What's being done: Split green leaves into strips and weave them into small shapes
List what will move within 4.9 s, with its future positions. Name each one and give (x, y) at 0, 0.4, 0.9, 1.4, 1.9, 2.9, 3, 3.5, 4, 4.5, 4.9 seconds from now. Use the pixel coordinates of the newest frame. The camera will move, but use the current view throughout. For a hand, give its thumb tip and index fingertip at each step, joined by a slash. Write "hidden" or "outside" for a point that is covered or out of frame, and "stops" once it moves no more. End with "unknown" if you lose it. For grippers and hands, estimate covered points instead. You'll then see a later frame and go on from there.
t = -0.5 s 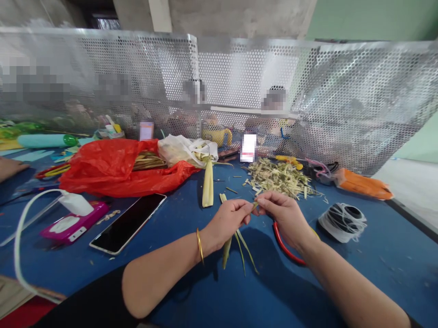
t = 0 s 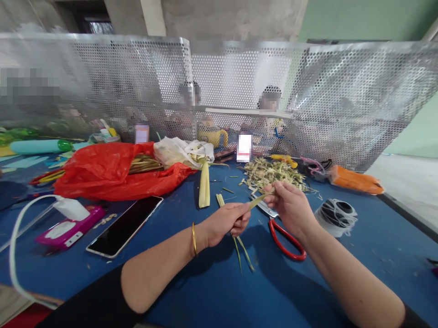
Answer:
bunch of pale green leaf strips: (255, 202) (253, 194) (267, 183) (282, 230) (266, 232) (246, 237) (243, 239) (239, 232) (260, 195) (252, 198) (234, 201)
long split green leaf strip: (237, 239) (237, 239) (237, 239) (233, 227) (253, 246) (239, 260) (236, 260) (225, 260) hidden hidden hidden
left hand: (253, 203)/(243, 220) (235, 191)/(226, 204) (234, 205)/(222, 211) (240, 191)/(238, 197) (268, 205)/(260, 210) (271, 199)/(270, 214) (269, 198)/(268, 214) (267, 202)/(265, 215) (252, 197)/(244, 211) (254, 194)/(259, 210) (239, 192)/(241, 199)
right hand: (271, 181)/(271, 188) (292, 172)/(292, 182) (303, 170)/(301, 178) (295, 181)/(292, 185) (268, 192)/(264, 188) (264, 191)/(264, 196) (264, 191)/(259, 187) (261, 196)/(255, 193) (283, 180)/(284, 186) (251, 226)/(247, 221) (236, 245)/(235, 243)

